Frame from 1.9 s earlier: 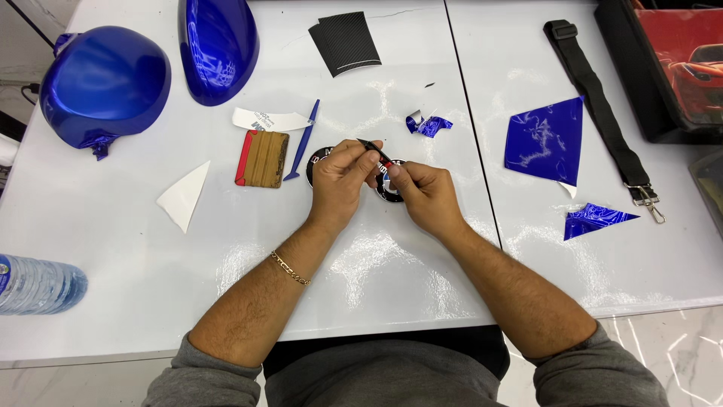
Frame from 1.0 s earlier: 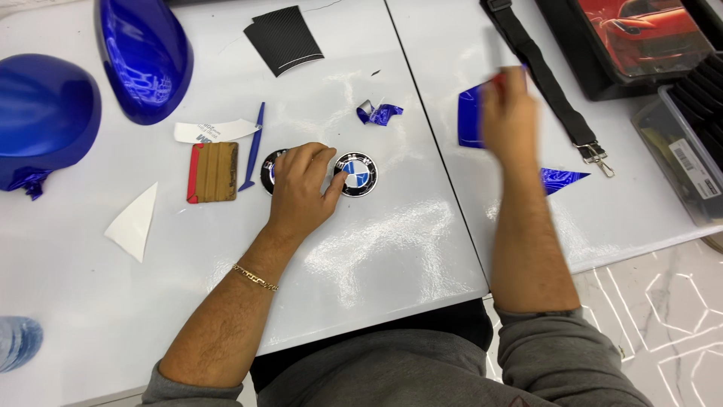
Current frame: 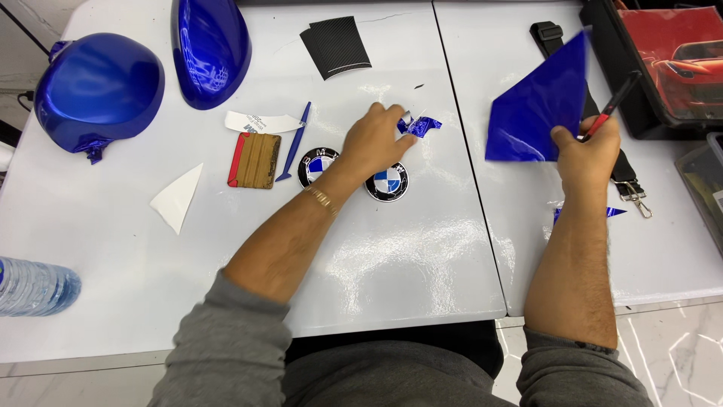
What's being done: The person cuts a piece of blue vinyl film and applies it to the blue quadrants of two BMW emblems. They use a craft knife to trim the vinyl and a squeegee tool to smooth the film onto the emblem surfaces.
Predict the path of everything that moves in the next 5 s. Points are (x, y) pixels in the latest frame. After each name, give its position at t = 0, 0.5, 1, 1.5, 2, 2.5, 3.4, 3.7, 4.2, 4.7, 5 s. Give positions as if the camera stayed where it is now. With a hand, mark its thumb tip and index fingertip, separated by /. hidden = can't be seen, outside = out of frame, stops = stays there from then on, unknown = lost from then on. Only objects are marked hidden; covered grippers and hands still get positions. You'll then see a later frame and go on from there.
black and red craft knife: (608, 111) (599, 104) (556, 104) (526, 108) (465, 77) (419, 119) (390, 117) (388, 117) (386, 114) (386, 109) (393, 112)
large blue vinyl sheet: (540, 107) (533, 89) (486, 89) (469, 81) (393, 78) (411, 87) (408, 87) (408, 86) (413, 91) (410, 87) (403, 101)
crumpled blue vinyl scrap: (419, 125) (395, 79) (247, 88) (228, 88) stops
left hand: (414, 136)/(403, 115) (386, 85)/(389, 87) (217, 85)/(224, 63) (285, 83)/(283, 62) (360, 112)/(365, 91) (369, 124)/(376, 90) (364, 123)/(372, 94) (363, 122)/(372, 95) (364, 118)/(374, 100) (356, 111)/(367, 94) (356, 110)/(368, 102)
right hand: (557, 129)/(584, 129) (548, 115)/(573, 121) (506, 115)/(532, 122) (484, 111)/(502, 126) (461, 92)/(456, 79) (417, 123)/(427, 122) (406, 121)/(395, 108) (403, 122)/(394, 109) (401, 121)/(395, 110) (405, 116)/(400, 107) (408, 115)/(402, 105)

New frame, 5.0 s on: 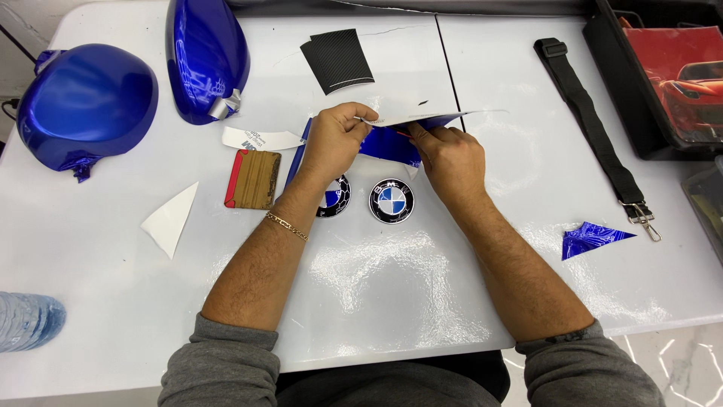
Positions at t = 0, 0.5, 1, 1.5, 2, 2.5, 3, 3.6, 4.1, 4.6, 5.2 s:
black and red craft knife: (401, 133) (397, 131) (402, 128) (415, 126) (473, 101) (485, 109) (512, 111) (491, 118) (506, 133) stops
large blue vinyl sheet: (412, 122) (412, 119) (401, 116) (382, 115) (378, 88) (424, 113) (470, 115) stops
blue vinyl strip: hidden hidden hidden hidden hidden (399, 147) (388, 120) (386, 101) (409, 138) (364, 166) (362, 167)
left hand: (362, 130)/(375, 122) (355, 117)/(366, 113) (345, 106)/(355, 100) (330, 97)/(338, 90) (318, 94)/(320, 89) (365, 122)/(366, 119) (350, 98)/(352, 87) (335, 85)/(340, 78) (380, 136)/(384, 137) (371, 106)/(381, 118) (358, 100)/(370, 118)
right hand: (417, 137)/(411, 126) (414, 139)/(408, 127) (416, 136)/(411, 124) (427, 135)/(422, 123) (472, 108)/(465, 133) (451, 119)/(461, 114) (496, 113)/(499, 120) (484, 130)/(504, 116) (448, 126)/(459, 93) (392, 119)/(382, 78) (388, 113)/(378, 87)

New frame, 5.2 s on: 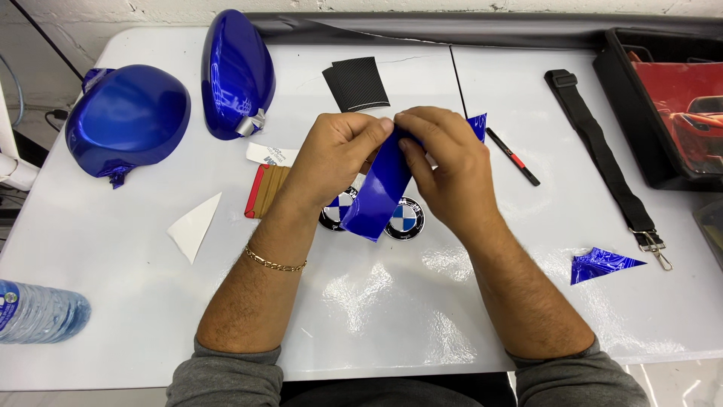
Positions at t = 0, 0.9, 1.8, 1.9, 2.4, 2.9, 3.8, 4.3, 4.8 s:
blue vinyl strip: (378, 187) (367, 186) (407, 157) (406, 159) (416, 157) (417, 143) (423, 161) (466, 129) (451, 136)
white backing paper strip: hidden (366, 138) (265, 139) (267, 139) (289, 143) stops
round BMW emblem: (403, 218) (403, 218) (403, 218) (403, 218) (403, 218) (403, 218) (403, 218) (403, 217) (387, 158)
left hand: (377, 126)/(387, 142) (360, 128)/(362, 135) (263, 101)/(200, 77) (321, 97)/(290, 79) (390, 181)/(397, 162) (378, 143)/(381, 112) (400, 150)/(401, 112) (410, 222)/(389, 202) (388, 153)/(380, 156)
right hand: (404, 139)/(396, 116) (399, 155)/(397, 157) (439, 141)/(444, 137) (434, 144)/(440, 133) (443, 139)/(451, 116) (451, 136)/(458, 117) (423, 161)/(426, 153) (460, 129)/(479, 134) (440, 133)/(457, 127)

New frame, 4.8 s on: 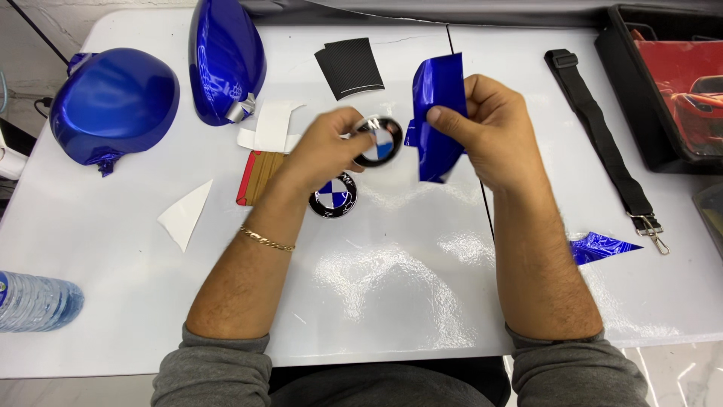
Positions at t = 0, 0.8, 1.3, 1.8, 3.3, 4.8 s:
blue vinyl strip: (439, 116) (402, 159) (403, 162) (404, 162) (402, 155) (402, 156)
round BMW emblem: (376, 141) (366, 114) (368, 113) stops
left hand: (377, 136)/(369, 138) (363, 107)/(365, 103) (364, 108)/(366, 107) (365, 106)/(368, 103) (368, 107)/(365, 112) (370, 110)/(363, 115)
right hand: (429, 113)/(446, 107) (390, 138)/(407, 99) (388, 143)/(403, 105) (387, 138)/(403, 105) (394, 126)/(413, 154) (397, 127)/(418, 157)

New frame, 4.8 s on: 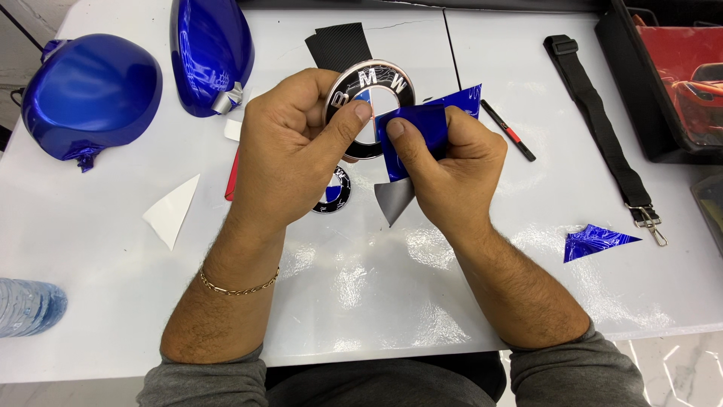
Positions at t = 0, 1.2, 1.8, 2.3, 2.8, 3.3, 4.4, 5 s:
blue vinyl strip: (401, 153) (402, 154) (400, 156) (408, 168) (408, 174) (410, 178) (413, 182) (406, 185)
round BMW emblem: (371, 110) (373, 110) (374, 112) (370, 110) (380, 121) (386, 127) stops
left hand: (368, 104)/(360, 110) (368, 108)/(366, 105) (369, 110)/(367, 109) (361, 103)/(363, 100) (375, 110)/(376, 111) (381, 113)/(382, 118) (381, 118)/(378, 133) (376, 118)/(372, 127)
right hand: (396, 122)/(419, 154) (394, 121)/(423, 154) (393, 123)/(416, 144) (402, 140)/(397, 122) (390, 155)/(404, 121) (401, 136)/(410, 133) (424, 110)/(419, 135) (387, 152)/(415, 140)

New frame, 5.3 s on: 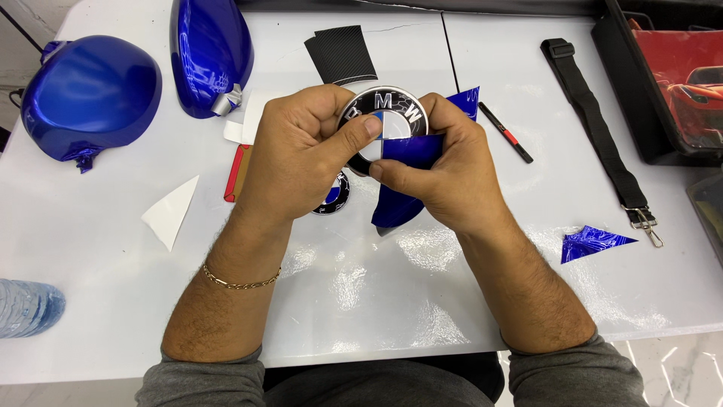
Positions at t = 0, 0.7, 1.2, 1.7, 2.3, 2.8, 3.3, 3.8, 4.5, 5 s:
blue vinyl strip: (406, 181) (402, 183) (414, 204) (423, 229) (419, 223) (419, 211) (414, 209) (415, 198) (418, 183) (421, 144)
round BMW emblem: (383, 131) (377, 129) (386, 146) (393, 168) (395, 167) (395, 154) (391, 155) (387, 141) (385, 131) (375, 114)
left hand: (375, 121)/(367, 133) (372, 119)/(363, 133) (378, 135)/(360, 157) (384, 161)/(380, 164) (389, 164)/(385, 170) (391, 147)/(384, 154) (392, 147)/(386, 152) (384, 132)/(376, 142) (381, 124)/(373, 129) (374, 119)/(364, 92)
right hand: (375, 168)/(405, 138) (377, 169)/(396, 134) (393, 173)/(407, 148) (418, 195)/(420, 172) (392, 195)/(421, 172) (407, 175)/(412, 161) (403, 174)/(403, 155) (413, 166)/(405, 148) (400, 157)/(407, 133) (423, 124)/(415, 87)

